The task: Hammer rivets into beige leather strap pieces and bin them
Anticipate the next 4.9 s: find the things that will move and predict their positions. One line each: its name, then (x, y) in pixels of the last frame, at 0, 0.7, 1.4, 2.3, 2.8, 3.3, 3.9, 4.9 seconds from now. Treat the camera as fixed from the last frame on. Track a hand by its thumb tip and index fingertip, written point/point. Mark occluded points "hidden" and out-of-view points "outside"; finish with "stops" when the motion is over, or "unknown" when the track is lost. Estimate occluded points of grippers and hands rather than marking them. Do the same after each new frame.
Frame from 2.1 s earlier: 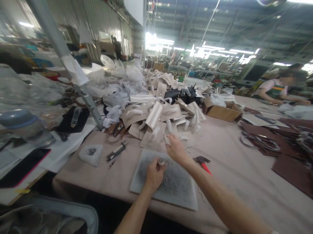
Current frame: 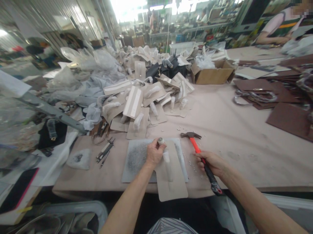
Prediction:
red and black claw hammer: (202, 158) (194, 156) (187, 145) hidden hidden (207, 162) (207, 162) (201, 161)
metal punch tool: (160, 142) (159, 143) (163, 144) hidden hidden (148, 131) (157, 141) (163, 144)
beige leather panel with handle: (170, 170) (170, 170) (170, 170) hidden hidden (163, 159) (168, 168) (169, 169)
right hand: (195, 155)/(196, 155) (187, 156)/(191, 159) (190, 152)/(194, 159) unknown

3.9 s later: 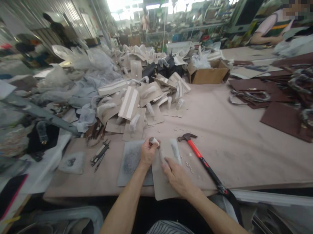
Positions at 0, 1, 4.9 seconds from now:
red and black claw hammer: (203, 161) (198, 162) (186, 140)
metal punch tool: (154, 142) (160, 144) (143, 148)
left hand: (159, 142)/(158, 141) (162, 147)/(163, 144) (146, 149)/(146, 147)
right hand: (164, 163)/(164, 158) (192, 154)/(194, 157) unknown

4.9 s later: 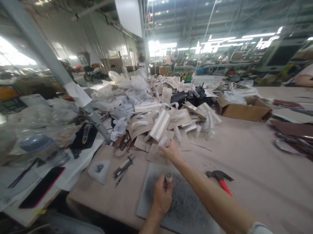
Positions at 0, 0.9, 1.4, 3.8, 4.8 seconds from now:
red and black claw hammer: (225, 187) (225, 187) (239, 213) (248, 218) (252, 222)
metal punch tool: (169, 179) (180, 174) (182, 179) (166, 165) (188, 183)
beige leather panel with handle: hidden (193, 220) (195, 225) (200, 214) (200, 232)
left hand: (173, 182)/(172, 179) (187, 179)/(184, 174) (189, 183)/(187, 180) (178, 171)/(174, 167) (195, 189)/(193, 185)

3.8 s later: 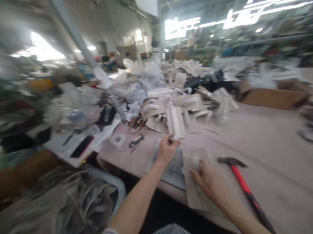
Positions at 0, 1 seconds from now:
red and black claw hammer: (244, 187) (251, 194)
metal punch tool: (173, 139) (192, 157)
beige leather panel with handle: (200, 179) (197, 190)
left hand: (183, 144)/(180, 142) (198, 161)/(197, 159)
right hand: (194, 172)/(199, 163) (247, 196)/(249, 197)

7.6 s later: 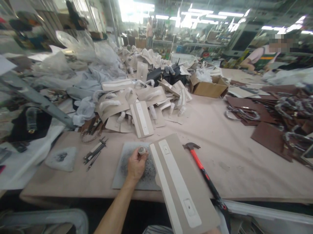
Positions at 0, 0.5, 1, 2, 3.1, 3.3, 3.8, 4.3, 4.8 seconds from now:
metal punch tool: (142, 152) (142, 152) (141, 152) (154, 152) (142, 155) (145, 157) (145, 159) (154, 160) (153, 163)
beige leather panel with handle: hidden hidden (175, 190) (165, 181) (160, 162) (163, 165) (158, 157) stops
left hand: (147, 152)/(146, 150) (147, 153)/(146, 150) (146, 153)/(144, 150) (160, 154)/(155, 148) (150, 157)/(143, 149) (152, 160)/(146, 153) (153, 162)/(147, 154) (160, 164)/(157, 156) (159, 165)/(155, 159)

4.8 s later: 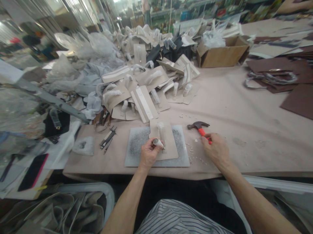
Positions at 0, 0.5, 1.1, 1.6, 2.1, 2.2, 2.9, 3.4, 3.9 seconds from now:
red and black claw hammer: (209, 140) (212, 144) (212, 153) (211, 157) (211, 157) (210, 157) (221, 150) (195, 158) (205, 141)
metal punch tool: (157, 143) (159, 143) (163, 145) (158, 142) (161, 144) (162, 144) (164, 146) stops
left hand: (163, 145)/(160, 140) (165, 146)/(161, 141) (166, 148)/(165, 143) (163, 144)/(162, 140) (164, 147)/(164, 142) (165, 147)/(165, 142) (165, 149)/(166, 146) (165, 150)/(167, 147) (167, 150)/(167, 142)
right hand: (203, 137)/(204, 137) (209, 143)/(211, 143) (204, 147)/(206, 148) (201, 150)/(203, 151) (201, 148)/(203, 151) (202, 148)/(203, 151) (205, 153)/(205, 158) (196, 157)/(199, 162) (193, 141)/(192, 139)

